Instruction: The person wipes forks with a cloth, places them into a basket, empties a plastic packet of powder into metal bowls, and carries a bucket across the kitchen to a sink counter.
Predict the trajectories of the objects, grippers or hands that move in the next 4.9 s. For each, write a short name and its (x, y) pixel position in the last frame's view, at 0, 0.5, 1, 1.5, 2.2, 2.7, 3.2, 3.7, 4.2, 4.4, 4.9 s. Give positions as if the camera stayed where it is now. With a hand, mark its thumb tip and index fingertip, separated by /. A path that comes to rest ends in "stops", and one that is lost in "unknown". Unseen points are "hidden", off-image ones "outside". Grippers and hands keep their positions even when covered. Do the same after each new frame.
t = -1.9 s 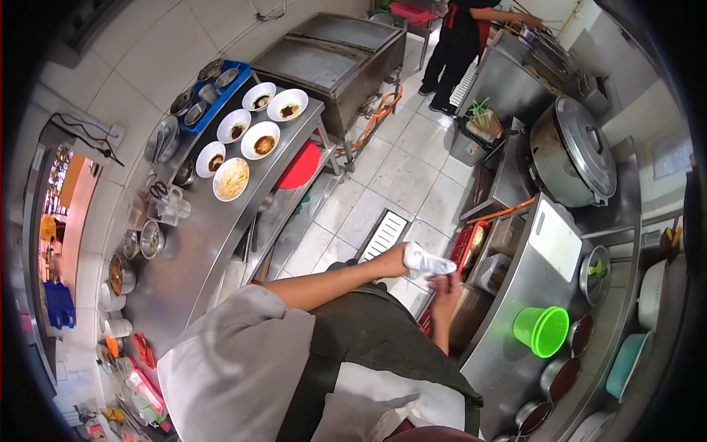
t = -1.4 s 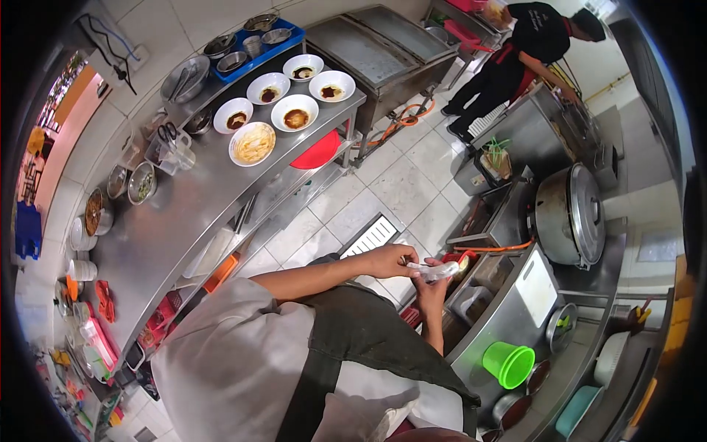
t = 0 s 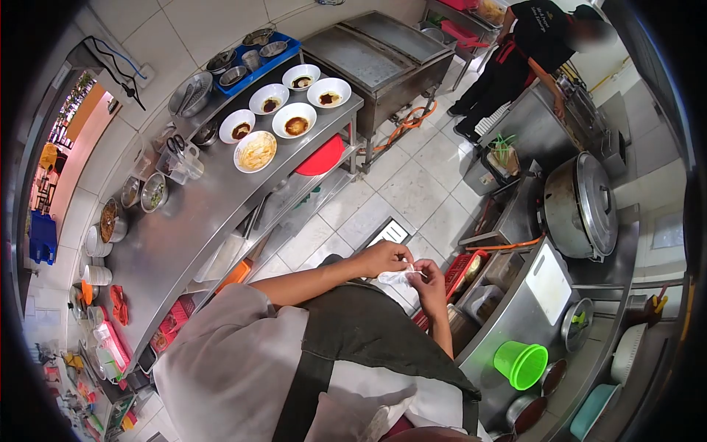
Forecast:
white plastic packet: (398, 277) (406, 277) (426, 248) (427, 258) (435, 250) (421, 297) (390, 317) (385, 333) (366, 343) (372, 350) (382, 364)
left hand: (406, 268)/(408, 263) (406, 269)/(410, 257) (418, 261)/(413, 255) (419, 258)/(422, 238) (418, 242)/(420, 235) (410, 295)/(419, 288) (411, 301)/(408, 307) (399, 313)/(387, 315) (376, 330)/(369, 333) (381, 340)/(374, 341) (392, 354)/(385, 353)
right hand: (412, 274)/(412, 266) (415, 265)/(411, 260) (417, 266)/(426, 252) (430, 261)/(432, 249) (443, 261)/(450, 254) (429, 305)/(435, 303) (388, 329)/(384, 325) (386, 370)/(388, 365) (383, 414)/(382, 412) (378, 415)/(377, 413) (337, 416)/(340, 415)

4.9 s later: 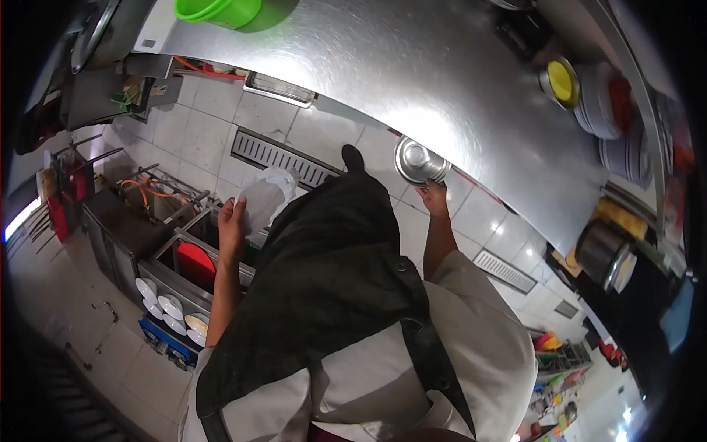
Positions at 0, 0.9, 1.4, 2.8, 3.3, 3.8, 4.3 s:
white plastic packet: (265, 199) (311, 207) (608, 131) (491, 115) (506, 99) (516, 106) (511, 105)
small metal bowl: (420, 159) (456, 106) (467, 123) (453, 108) stops
large metal bowl: (421, 160) (458, 107) (468, 125) (454, 107) stops
left hand: (240, 201)/(245, 207) (264, 190)/(277, 186) (609, 92)/(597, 89) (494, 124)/(493, 115) (491, 107)/(487, 92) (508, 112)/(502, 87) (502, 109)/(495, 93)
right hand: (428, 179)/(430, 172) (480, 151)/(478, 140) (523, 112)/(494, 112) (497, 96)/(488, 82) (527, 99)/(524, 91) stops

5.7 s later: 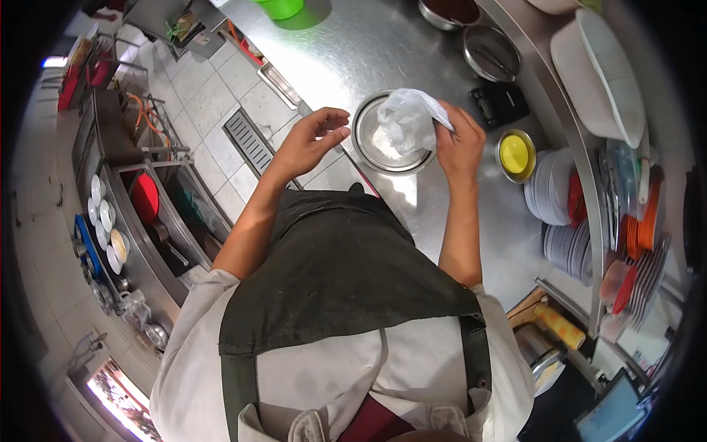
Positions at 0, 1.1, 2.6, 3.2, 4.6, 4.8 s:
white plastic packet: (410, 119) (419, 125) (368, 321) (384, 409) hidden hidden
left hand: (347, 131)/(347, 117) (375, 186)/(385, 181) (360, 317)/(358, 311) (358, 351)/(358, 340) (360, 141)/(351, 141) (369, 143)/(363, 144)
right hand: (437, 116)/(438, 101) (450, 146)/(458, 132) (359, 326)/(367, 323) (379, 397)/(376, 398) (422, 136)/(430, 121) (428, 141)/(435, 122)

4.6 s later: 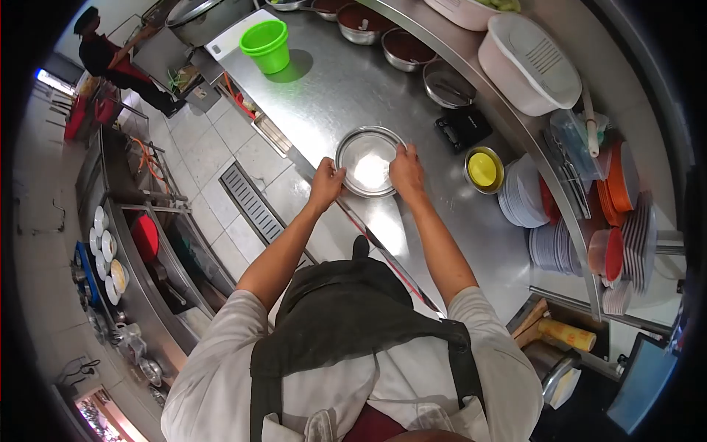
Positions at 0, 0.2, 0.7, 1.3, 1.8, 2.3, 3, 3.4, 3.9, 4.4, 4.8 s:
small metal bowl: (370, 161) (377, 165) (388, 167) (397, 172) (397, 177) (396, 181) (420, 187) (440, 219) (440, 229) (435, 233) (485, 242)
medium metal bowl: hidden hidden hidden hidden hidden hidden (425, 184) (446, 218) (450, 229) (447, 232) (428, 226)
large metal bowl: (370, 161) (377, 165) (388, 167) (398, 171) (399, 172) (404, 170) (391, 160) (389, 154) stops
left hand: (345, 168)/(338, 169) (353, 168)/(347, 169) (363, 156)/(355, 163) (379, 150)/(367, 155) (379, 154)/(370, 155) (379, 155)/(374, 153) (372, 158)/(367, 155) (415, 190)/(414, 173) (429, 220)/(423, 205) (422, 210)/(418, 212) (403, 222)/(401, 215)
right hand: (397, 160)/(403, 147) (402, 163)/(408, 147) (413, 158)/(415, 153) (404, 154)/(402, 141) (413, 166)/(417, 162) (418, 182)/(423, 171) (445, 203)/(456, 189) (464, 234)/(471, 221) (466, 236)/(472, 232) (464, 236)/(469, 232) (500, 255)/(501, 244)

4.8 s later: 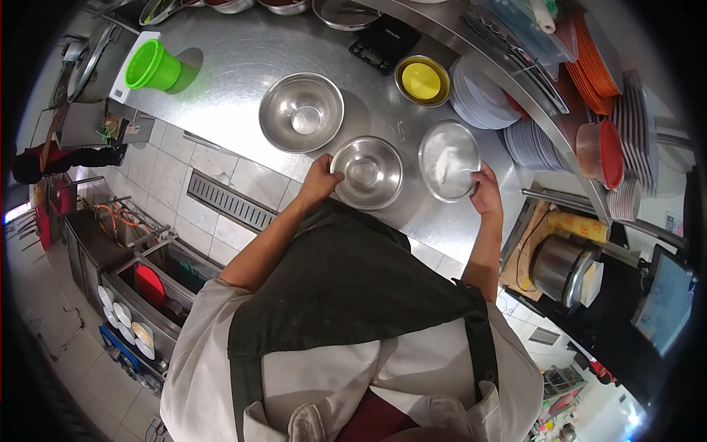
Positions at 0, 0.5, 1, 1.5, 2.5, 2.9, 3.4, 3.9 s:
small metal bowl: (450, 161) (449, 153) (456, 150) (449, 150) (395, 182) (326, 221) (321, 207) hidden
medium metal bowl: (367, 172) (318, 128) (282, 120) (258, 163) (291, 184) (293, 169) stops
large metal bowl: (302, 113) (302, 113) (302, 113) (275, 146) (298, 181) (297, 168) stops
left hand: (344, 174)/(341, 167) (290, 142)/(290, 124) (270, 128)/(245, 112) (262, 174)/(258, 151) (299, 192)/(288, 183) (301, 175)/(289, 169) (274, 237)/(271, 234) (276, 314)/(277, 312)
right hand: (471, 173)/(468, 160) (485, 175)/(479, 173) (487, 172)/(477, 168) (467, 168)/(450, 175) (413, 206)/(412, 194) (342, 227)/(336, 211) (336, 219)/(333, 214) (341, 192)/(356, 182)

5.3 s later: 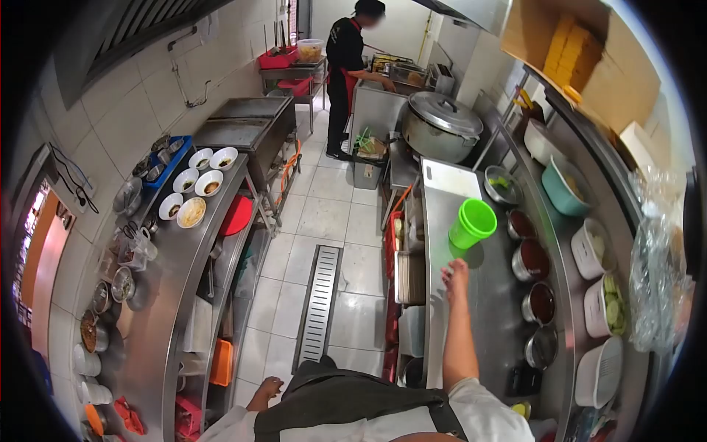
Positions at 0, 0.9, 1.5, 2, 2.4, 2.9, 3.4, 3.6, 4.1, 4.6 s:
green plastic bucket: (473, 223) (313, 281) (233, 413) outside outside hidden hidden hidden hidden hidden
left hand: (284, 381)/(282, 380) (290, 408)/(287, 409) outside outside outside unknown
right hand: (456, 259)/(455, 259) (326, 280)/(328, 283) (231, 409)/(230, 407) outside unknown

